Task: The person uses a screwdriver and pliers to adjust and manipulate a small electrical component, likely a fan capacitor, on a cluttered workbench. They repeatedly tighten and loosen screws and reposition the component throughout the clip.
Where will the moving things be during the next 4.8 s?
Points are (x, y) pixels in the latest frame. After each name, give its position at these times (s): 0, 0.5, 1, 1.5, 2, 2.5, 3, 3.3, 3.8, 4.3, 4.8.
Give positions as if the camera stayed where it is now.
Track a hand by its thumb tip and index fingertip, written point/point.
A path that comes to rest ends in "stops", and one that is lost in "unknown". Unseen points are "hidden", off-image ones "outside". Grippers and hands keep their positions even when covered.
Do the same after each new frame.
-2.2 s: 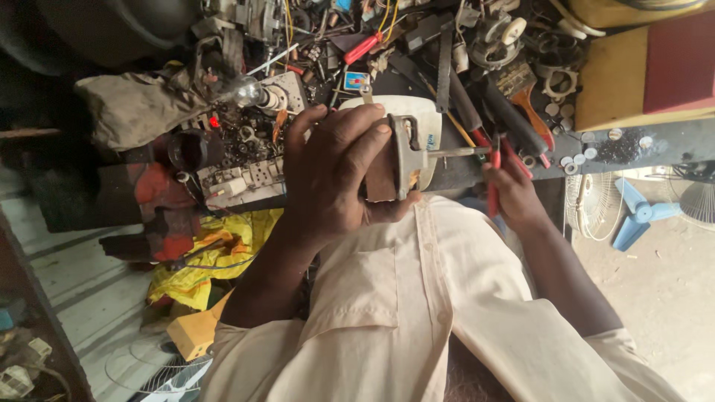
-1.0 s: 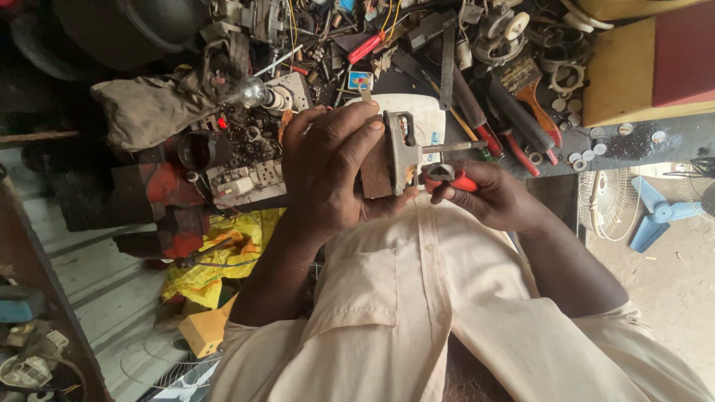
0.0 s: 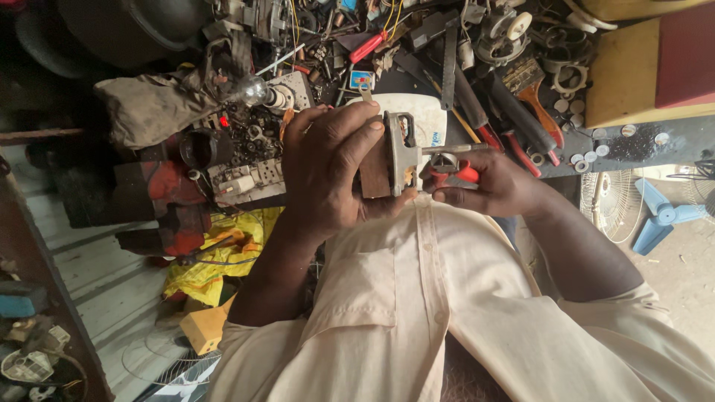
metal fan motor with shaft: (387, 155) (387, 159) (379, 156) (377, 156) (380, 154) (376, 153) (381, 153) (378, 152) (375, 151) stops
red-handled cutting pliers: (451, 171) (459, 162) (454, 165) (453, 197) (443, 179) (442, 180) (441, 181) (439, 181) (439, 176) (438, 180) (446, 206)
left hand: (418, 190)/(374, 125) (419, 198)/(378, 129) (415, 192)/(371, 124) (416, 193)/(368, 122) (419, 188)/(372, 119) (418, 191)/(368, 120) (421, 196)/(373, 119) (418, 189)/(369, 120) (419, 185)/(367, 119) (419, 185)/(366, 117) (414, 183)/(360, 117)
right hand: (442, 199)/(429, 177) (451, 172)/(439, 151) (445, 183)/(435, 165) (460, 219)/(435, 216) (443, 194)/(419, 186) (444, 193)/(422, 210) (437, 195)/(409, 205) (434, 190)/(413, 204) (429, 190)/(421, 185) (436, 189)/(410, 202) (446, 226)/(428, 229)

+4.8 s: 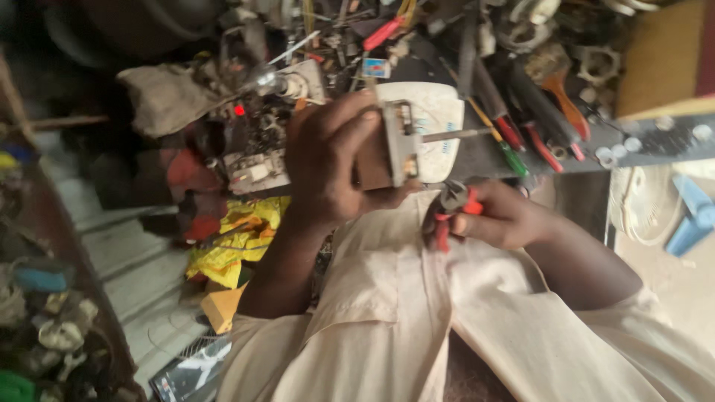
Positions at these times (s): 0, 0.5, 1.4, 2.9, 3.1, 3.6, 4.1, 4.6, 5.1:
metal fan motor with shaft: (383, 146) (404, 156) (438, 167) (438, 167) (438, 167) (438, 167) (438, 167) (438, 167) (427, 187)
red-handled cutting pliers: (456, 207) (477, 178) (421, 209) (530, 185) (531, 186) (529, 191) (574, 169) (570, 121) (536, 102)
left hand: (422, 183)/(368, 116) (410, 220)/(339, 164) (390, 233)/(382, 213) (285, 161)/(294, 158) (290, 160)/(295, 161) (283, 145)/(281, 143) (323, 150)/(303, 131) (373, 193)/(353, 139) (425, 254)/(389, 152)
right hand: (455, 227)/(437, 229) (458, 197)/(460, 180) (407, 227)/(402, 211) (513, 200)/(528, 190) (512, 200)/(526, 189) (515, 201)/(520, 177) (550, 189)/(556, 174) (563, 141)/(589, 108) (536, 173)/(571, 94)

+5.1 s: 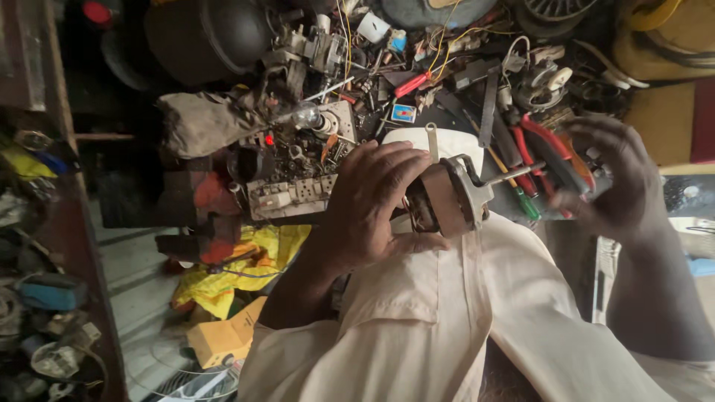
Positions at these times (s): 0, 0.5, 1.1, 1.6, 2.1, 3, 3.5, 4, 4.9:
metal fan motor with shaft: (445, 198) (452, 211) (451, 212) (453, 213) (452, 209) (442, 184) (450, 182) (442, 178) (445, 160)
small oil bottle with red nozzle: hidden hidden hidden hidden hidden hidden hidden (685, 24) (656, 175)
left hand: (445, 253)/(424, 155) (443, 263)/(421, 168) (433, 252)/(425, 163) (435, 250)/(433, 162) (442, 246)/(447, 150) (482, 200)/(451, 129) (492, 198)/(460, 126) (486, 194)/(451, 125) (498, 208)/(476, 143)
right hand: (541, 195)/(574, 129) (476, 244)/(452, 164) (467, 244)/(447, 158) (474, 245)/(454, 161) (475, 236)/(468, 162) (560, 56)/(592, 27) unknown

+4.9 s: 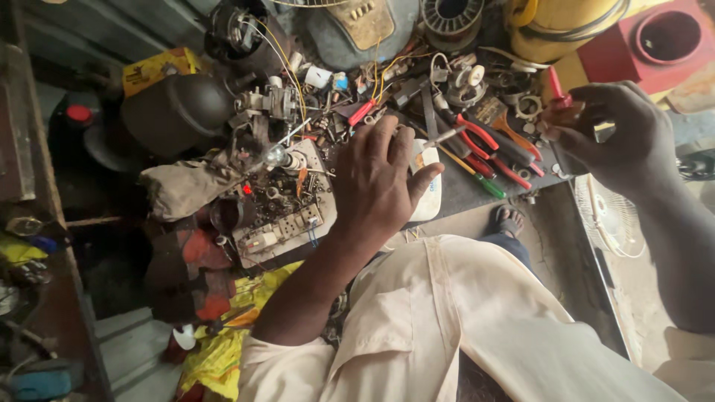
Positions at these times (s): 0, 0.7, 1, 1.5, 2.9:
small oil bottle with red nozzle: (563, 112) (498, 124) (472, 116) (467, 115) (465, 122)
left hand: (444, 173)/(408, 129) (470, 187)/(399, 138) (464, 176)/(396, 131) (461, 172)/(397, 130) (459, 173)/(397, 132)
right hand: (557, 132)/(579, 99) (498, 156)/(498, 114) (483, 132)/(482, 107) (472, 123)/(478, 105) (477, 129)/(475, 111)

